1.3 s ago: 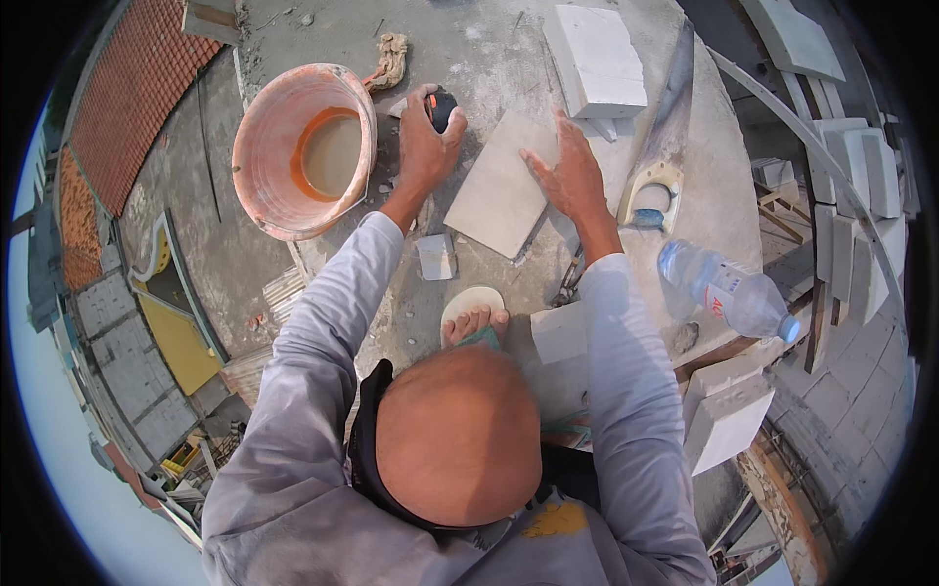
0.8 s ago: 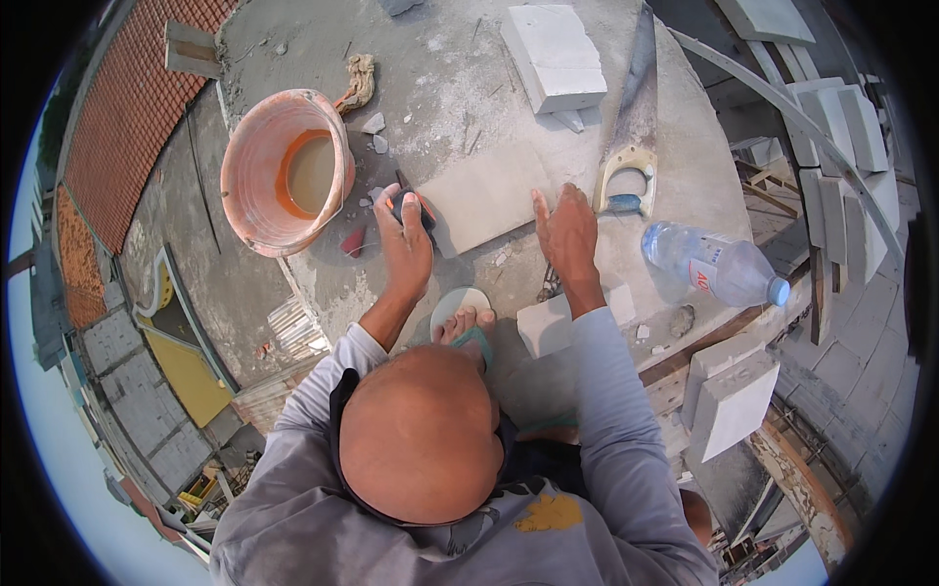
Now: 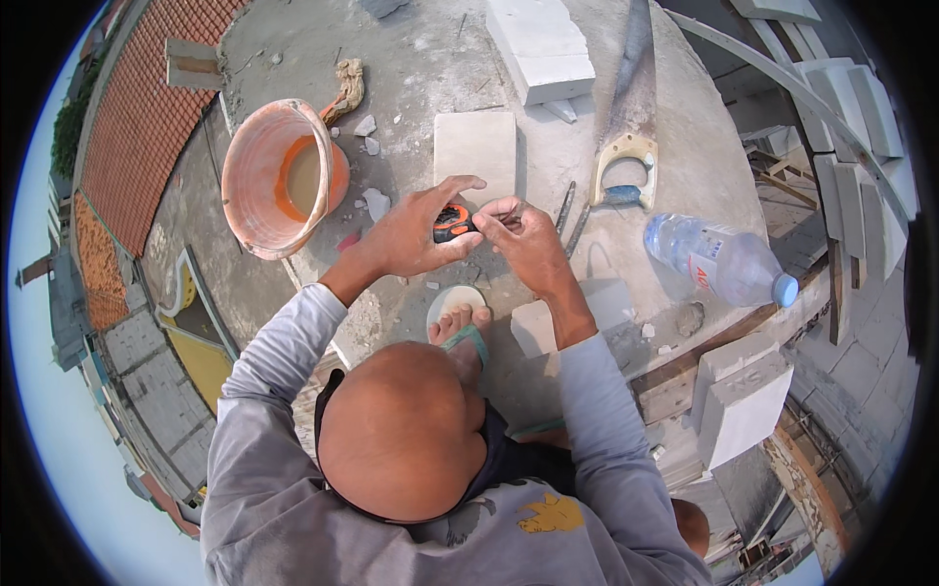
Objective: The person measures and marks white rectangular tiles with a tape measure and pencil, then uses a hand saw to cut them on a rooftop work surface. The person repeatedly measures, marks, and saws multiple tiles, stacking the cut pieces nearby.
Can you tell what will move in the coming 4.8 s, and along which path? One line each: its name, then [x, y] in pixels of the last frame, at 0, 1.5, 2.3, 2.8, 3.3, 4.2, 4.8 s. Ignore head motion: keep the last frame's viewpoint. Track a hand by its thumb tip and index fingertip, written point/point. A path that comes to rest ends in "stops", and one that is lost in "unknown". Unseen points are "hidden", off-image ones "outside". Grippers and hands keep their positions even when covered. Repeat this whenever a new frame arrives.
black and orange tape measure: [452, 224] [423, 157] [422, 159] [417, 185] [447, 240] [435, 248] [484, 266]
left hand: [473, 241]/[476, 179] [426, 150]/[416, 156] [422, 157]/[415, 162] [429, 189]/[427, 184] [464, 228]/[468, 222] [426, 221]/[441, 209] [485, 256]/[471, 213]
right hand: [480, 216]/[481, 216] [516, 157]/[523, 156] [502, 171]/[512, 155] [502, 185]/[511, 166] [540, 194]/[542, 178] [451, 110]/[453, 46] [511, 236]/[512, 216]

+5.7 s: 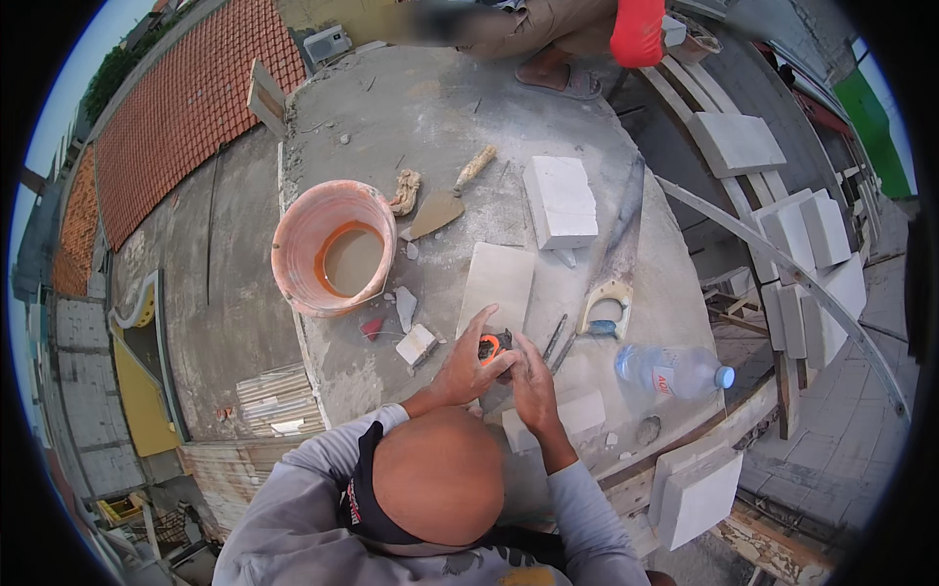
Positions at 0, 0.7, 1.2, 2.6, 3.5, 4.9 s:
black and orange tape measure: [493, 347] [434, 255] [437, 317] [446, 323] [450, 319] [477, 352]
left hand: [513, 355]/[489, 308] [451, 255]/[429, 233] [436, 291]/[449, 289] [455, 312]/[449, 288] [464, 321]/[448, 288] [492, 366]/[488, 303]
right hand: [514, 353]/[514, 338] [536, 368]/[543, 352] [508, 352]/[522, 338] [501, 347]/[514, 331] [503, 348]/[520, 329] [502, 342]/[502, 336]

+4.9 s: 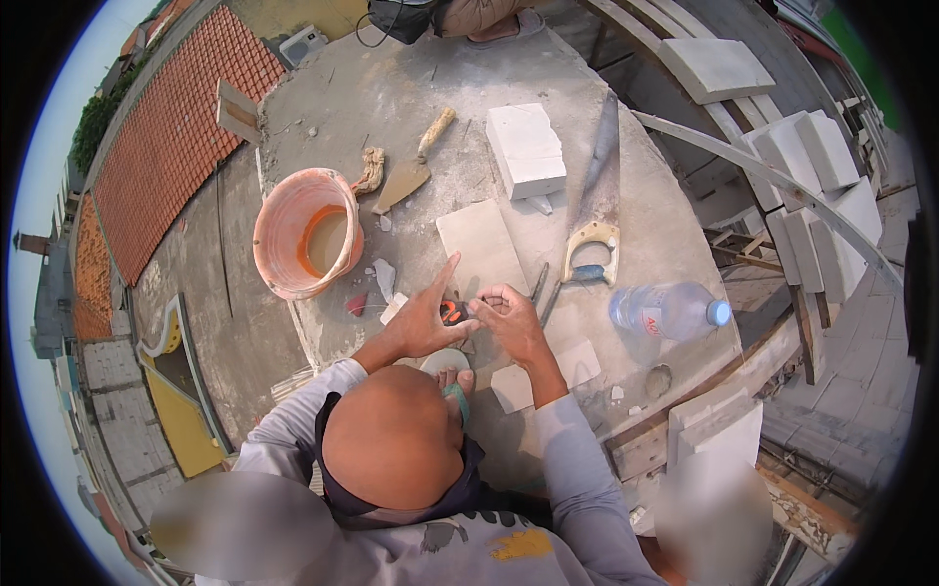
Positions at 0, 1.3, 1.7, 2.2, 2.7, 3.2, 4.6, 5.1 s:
black and orange tape measure: [453, 312] [402, 290] [396, 280] [392, 273] [391, 275] [386, 273] [421, 339] [467, 358]
left hand: [468, 324]/[457, 260] [435, 266]/[431, 276] [437, 245]/[432, 255] [435, 232]/[432, 243] [432, 233]/[426, 246] [424, 233]/[421, 248] [459, 294]/[460, 303] [479, 345]/[480, 358]
right hand: [477, 299]/[480, 293] [500, 227]/[507, 221] [493, 232]/[496, 213] [492, 218]/[492, 210] [487, 220]/[488, 212] [477, 222]/[477, 211] [518, 280]/[517, 273] [539, 324]/[536, 314]

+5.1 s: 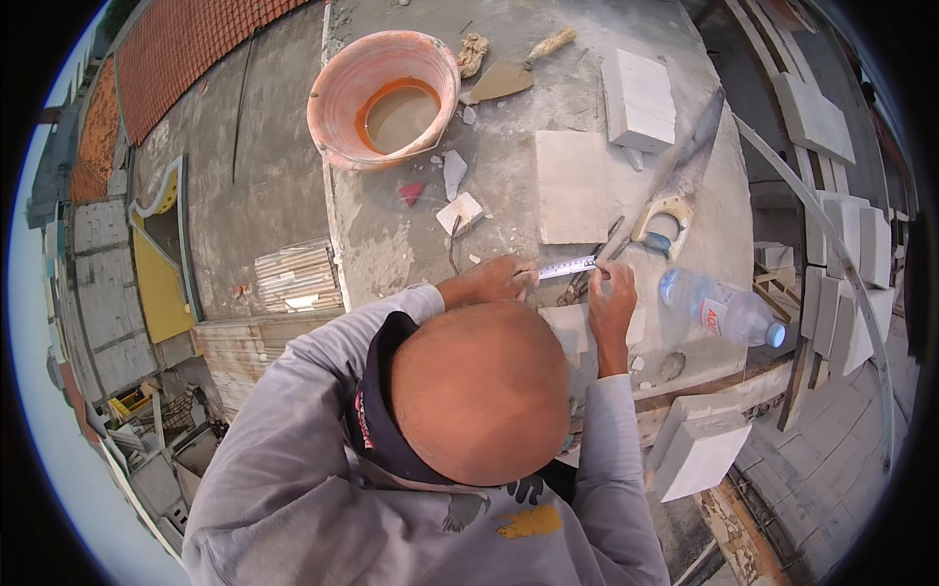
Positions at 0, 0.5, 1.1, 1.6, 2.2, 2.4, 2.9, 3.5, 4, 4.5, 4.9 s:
black and orange tape measure: [516, 284] [498, 301] [500, 300] [496, 298] [494, 297] [492, 295] [493, 292] [488, 299] [483, 299] [484, 293] [486, 286]
right hand: [597, 273]/[599, 263] [592, 279]/[592, 269] [592, 276]/[592, 268] [589, 275]/[590, 266] [589, 271]/[589, 261] [588, 267]/[588, 258] [582, 266]/[584, 255] [584, 262]/[587, 241] [595, 267]/[595, 243] [597, 267]/[595, 240] [602, 262]/[601, 236]

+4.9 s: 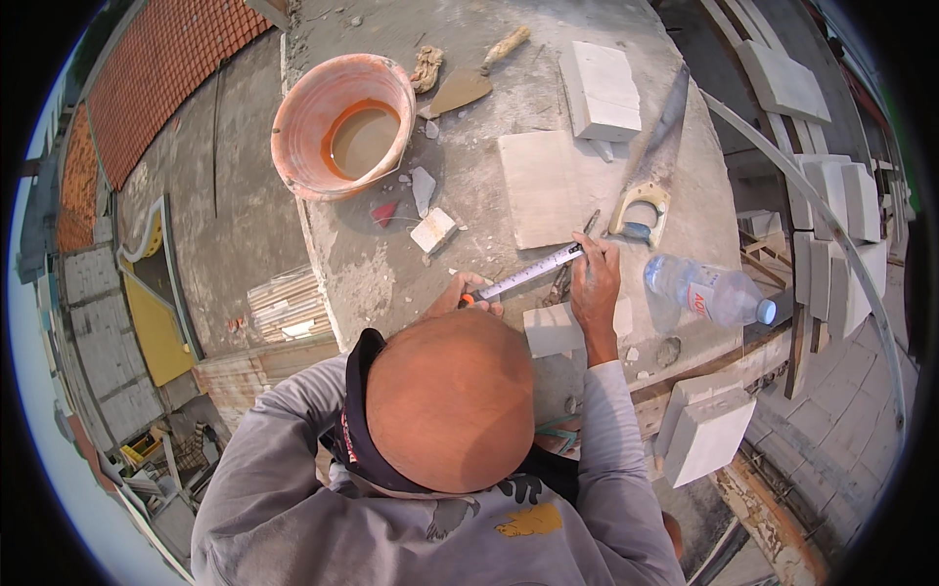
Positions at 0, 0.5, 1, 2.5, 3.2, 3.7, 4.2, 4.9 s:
black and orange tape measure: [469, 299] [482, 291] [488, 283] [475, 268] [472, 269] [471, 283] [483, 278] [481, 275]
left hand: [488, 308]/[485, 284] [496, 294]/[491, 260] [502, 286]/[502, 261] [489, 251]/[482, 221] [488, 251]/[476, 224] [488, 287]/[482, 249] [498, 286]/[492, 249] [497, 282]/[493, 252]
right hand: [583, 261]/[578, 235] [533, 277]/[522, 253] [573, 249]/[578, 226] [548, 245]/[564, 226] [555, 242]/[562, 221] [595, 192]/[609, 186] [631, 110]/[627, 125] [635, 102]/[627, 119]

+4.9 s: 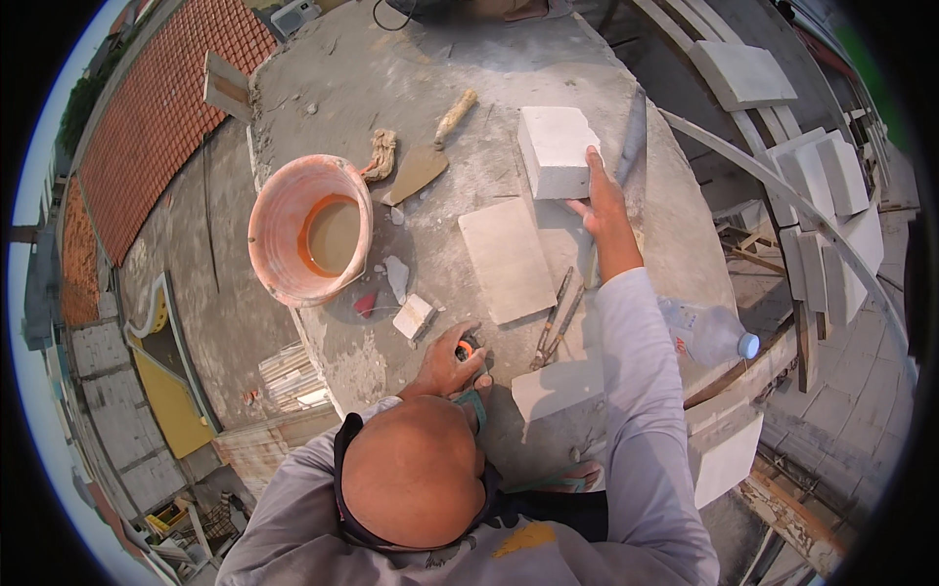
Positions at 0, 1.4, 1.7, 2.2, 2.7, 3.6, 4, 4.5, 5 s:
black and orange tape measure: [467, 349] [465, 346] [464, 346] [456, 343] [459, 329] [478, 331] [419, 301] [425, 318] [444, 327]
left hand: [482, 354]/[475, 324] [479, 351]/[473, 325] [478, 350]/[472, 325] [470, 341]/[464, 318] [469, 314]/[462, 283] [494, 341]/[489, 278] [439, 296]/[418, 265] [429, 288]/[422, 279] [463, 247]/[460, 251]
right hand: [590, 147]/[588, 163] [584, 185]/[590, 191] [582, 204]/[598, 204] [528, 298]/[547, 275] [528, 298]/[541, 275] [503, 329]/[500, 314] [570, 295]/[584, 282] [515, 305]/[533, 280] [507, 300]/[533, 272]

